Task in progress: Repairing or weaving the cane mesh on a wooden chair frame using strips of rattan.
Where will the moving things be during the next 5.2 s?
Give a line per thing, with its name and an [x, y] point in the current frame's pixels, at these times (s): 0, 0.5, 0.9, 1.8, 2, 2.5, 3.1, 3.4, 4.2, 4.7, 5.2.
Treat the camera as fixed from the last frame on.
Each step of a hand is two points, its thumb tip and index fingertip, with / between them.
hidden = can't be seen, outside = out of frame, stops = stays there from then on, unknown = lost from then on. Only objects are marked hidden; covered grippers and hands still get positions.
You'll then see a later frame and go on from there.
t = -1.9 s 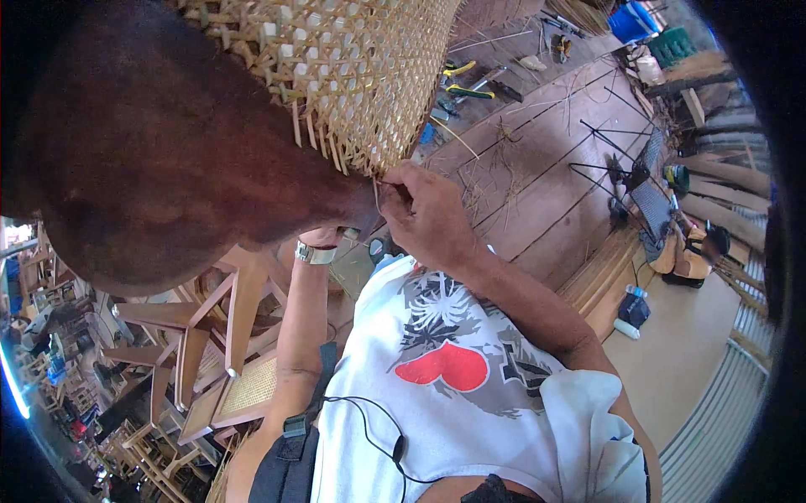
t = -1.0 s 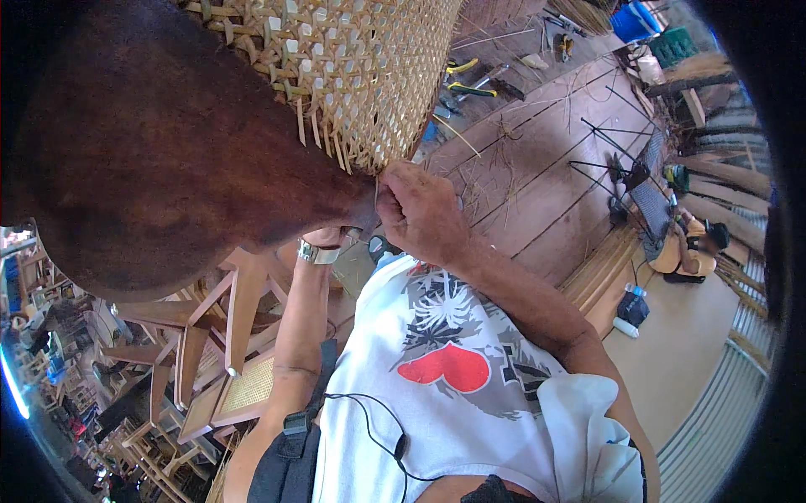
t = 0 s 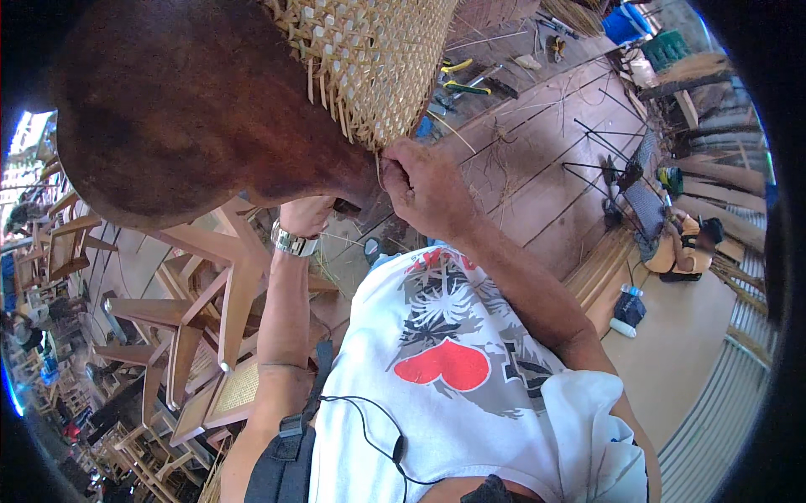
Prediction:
rattan strand end of the cane mesh: [378, 170] [376, 172] [383, 174] [380, 163] [380, 161] [382, 161] [381, 159] [380, 161] [381, 169] [384, 179] [358, 185]
left hand: [333, 178]/[333, 149] [336, 183]/[335, 153] [330, 183]/[330, 163] [371, 186]/[361, 181] [370, 185]/[359, 179] [370, 183]/[361, 173] [370, 188]/[361, 177] [369, 186]/[362, 179] [353, 192]/[350, 181] [348, 193]/[347, 184] [308, 205]/[312, 183]
right hand: [392, 167]/[391, 163] [387, 170]/[387, 162] [394, 172]/[398, 165] [390, 166]/[391, 162] [389, 165]/[390, 161] [392, 165]/[393, 159] [391, 169]/[390, 164] [389, 167]/[389, 161] [402, 169]/[398, 162] [403, 187]/[398, 172] [376, 180]/[373, 183]

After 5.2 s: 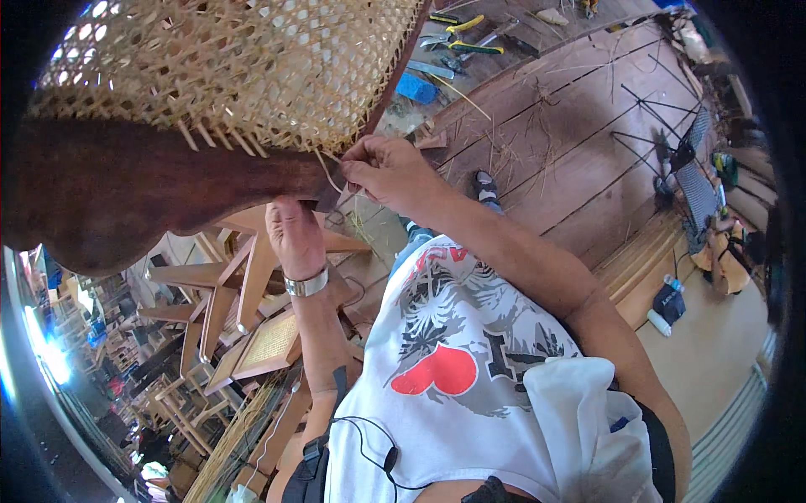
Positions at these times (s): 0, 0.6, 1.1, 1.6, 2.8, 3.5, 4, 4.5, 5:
rattan strand end of the cane mesh: [327, 174] [336, 164] [336, 157] [345, 167] [353, 152] [350, 153] [341, 149] [341, 155] [335, 158]
left hand: [277, 200]/[286, 175] [241, 189]/[262, 158] [274, 176]/[283, 152] [298, 168]/[310, 153] [328, 131]/[322, 98] [333, 140]/[326, 106] [336, 132]/[325, 102] [339, 142]/[322, 107] [333, 143]/[327, 118]
right hand: [345, 168]/[345, 169] [342, 163]/[343, 177] [337, 153]/[339, 166] [365, 178]/[359, 178] [366, 152]/[353, 143] [363, 153]/[353, 142] [365, 148]/[347, 141] [366, 158]/[352, 149] [360, 167]/[349, 155]

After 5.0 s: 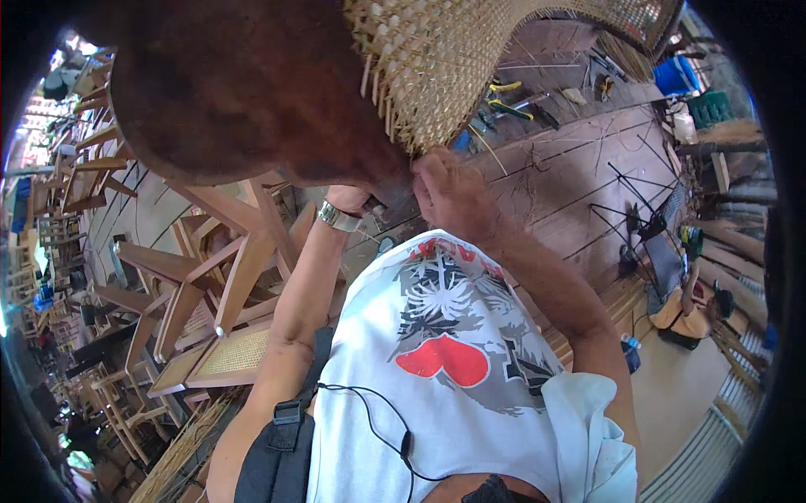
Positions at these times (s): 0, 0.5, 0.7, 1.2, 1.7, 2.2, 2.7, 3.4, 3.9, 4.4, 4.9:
blue sponge: [461, 140] [461, 140] [461, 140] [461, 140] [461, 140] [461, 140] [461, 140] [449, 127] [491, 149] [534, 193] [518, 205]
loose rattan strip: [489, 148] [489, 148] [489, 148] [489, 148] [468, 138] [483, 153] [469, 149] [442, 179] [455, 96] [488, 103] [488, 103]
rattan strand end of the cane mesh: [413, 166] [427, 171] [433, 184] [408, 192] [397, 187] stops
left hand: [383, 157]/[380, 133] [358, 169]/[357, 151] [340, 175]/[336, 164] [382, 210]/[383, 208] [371, 233]/[374, 234] [459, 217]/[458, 224] [471, 162]/[473, 166] [437, 204]/[438, 206] [445, 112]/[440, 113] [419, 98]/[411, 101] [414, 87]/[410, 85]
right hand: [421, 183]/[420, 168] [442, 198]/[444, 185] [446, 224]/[454, 217] [423, 240]/[422, 237] [473, 159]/[477, 164] [494, 183]/[491, 183] [488, 169]/[486, 166] [448, 137]/[450, 117] [490, 153]/[492, 143] [538, 197]/[530, 187] [526, 207]/[515, 198]

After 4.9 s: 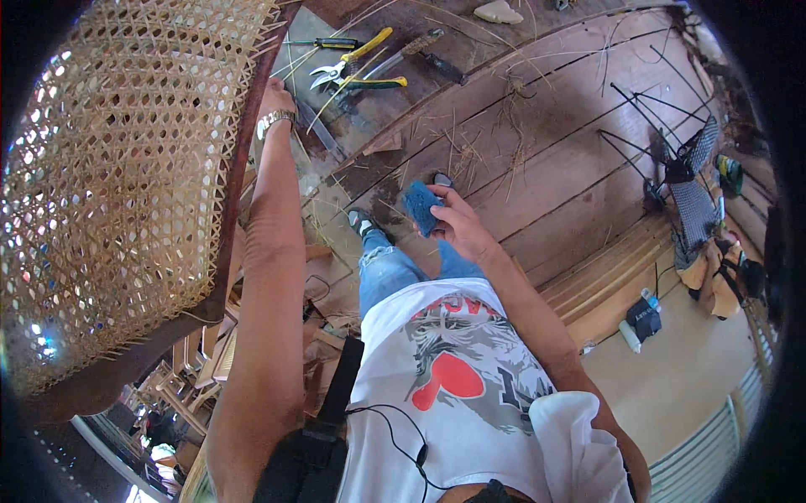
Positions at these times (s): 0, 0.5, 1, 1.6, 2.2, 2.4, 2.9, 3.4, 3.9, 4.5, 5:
blue sponge: [422, 207] [410, 196] [359, 164] [335, 207] [321, 236] [329, 246] [288, 187] [290, 223] stops
steel knife: [317, 128] [317, 128] [317, 128] [317, 128] [317, 128] [317, 128] [317, 128] [317, 128] [317, 128] [317, 128] [294, 124]
loose rattan strip: hidden [326, 95] [290, 125] [325, 162] [298, 250] [289, 238] [282, 298] [340, 251] [363, 223] [432, 158] [463, 187]
left hand: [280, 85]/[279, 83] [322, 118]/[326, 123] [275, 151]/[283, 148] [348, 223]/[350, 225] [320, 246]/[316, 242] [321, 226]/[326, 220] [267, 294]/[270, 289] [331, 269]/[333, 261] [331, 262]/[329, 259] [332, 197]/[325, 198] [299, 116]/[287, 128]
right hand: [435, 208]/[427, 190] [423, 201]/[414, 178] [377, 155]/[362, 144] [336, 207]/[338, 196] [320, 225]/[322, 211] [326, 241]/[337, 228] [302, 196]/[298, 158] [328, 268]/[306, 248] [415, 189]/[420, 182] [545, 174]/[545, 180] [544, 218]/[546, 221]

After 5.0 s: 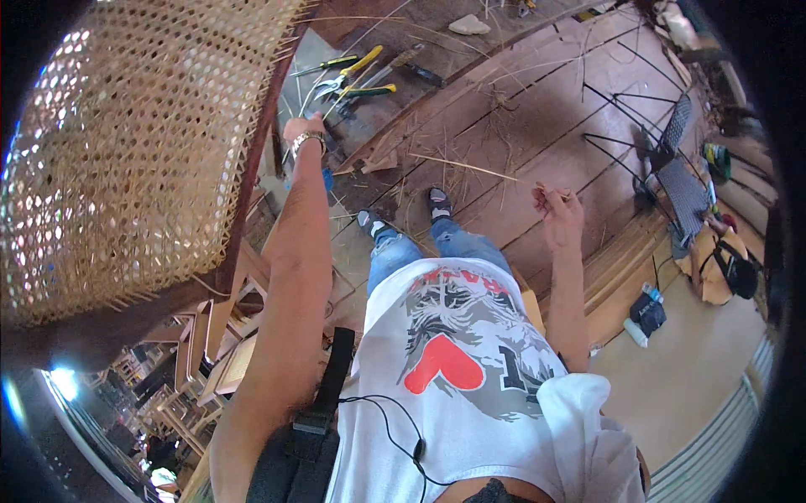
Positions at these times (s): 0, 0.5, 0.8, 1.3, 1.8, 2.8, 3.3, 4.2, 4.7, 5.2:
steel knife: [317, 118] [360, 124] [406, 134] [374, 276] [318, 423] [400, 473] [387, 458] [297, 366] [351, 282] [348, 259]
loose rattan strip: [476, 169] [509, 200] [476, 206] [435, 211] [360, 326] [398, 374] [394, 361] [364, 308] [421, 262] [404, 238]
left hand: [320, 114]/[307, 126] [313, 82]/[305, 74] [416, 146]/[415, 140] [400, 264]/[401, 262] [341, 389]/[344, 388] [417, 436]/[418, 441] [405, 424]/[408, 426] [310, 326]/[307, 321] [369, 257]/[368, 252] [371, 231]/[374, 229]
right hand: [551, 189]/[553, 192] [529, 174]/[527, 168] [508, 159]/[509, 159] [475, 150]/[481, 152] [388, 231]/[394, 230] [373, 278]/[377, 278] [377, 257]/[380, 256] [469, 179]/[472, 181] [414, 79]/[417, 56] [426, 33]/[415, 26]

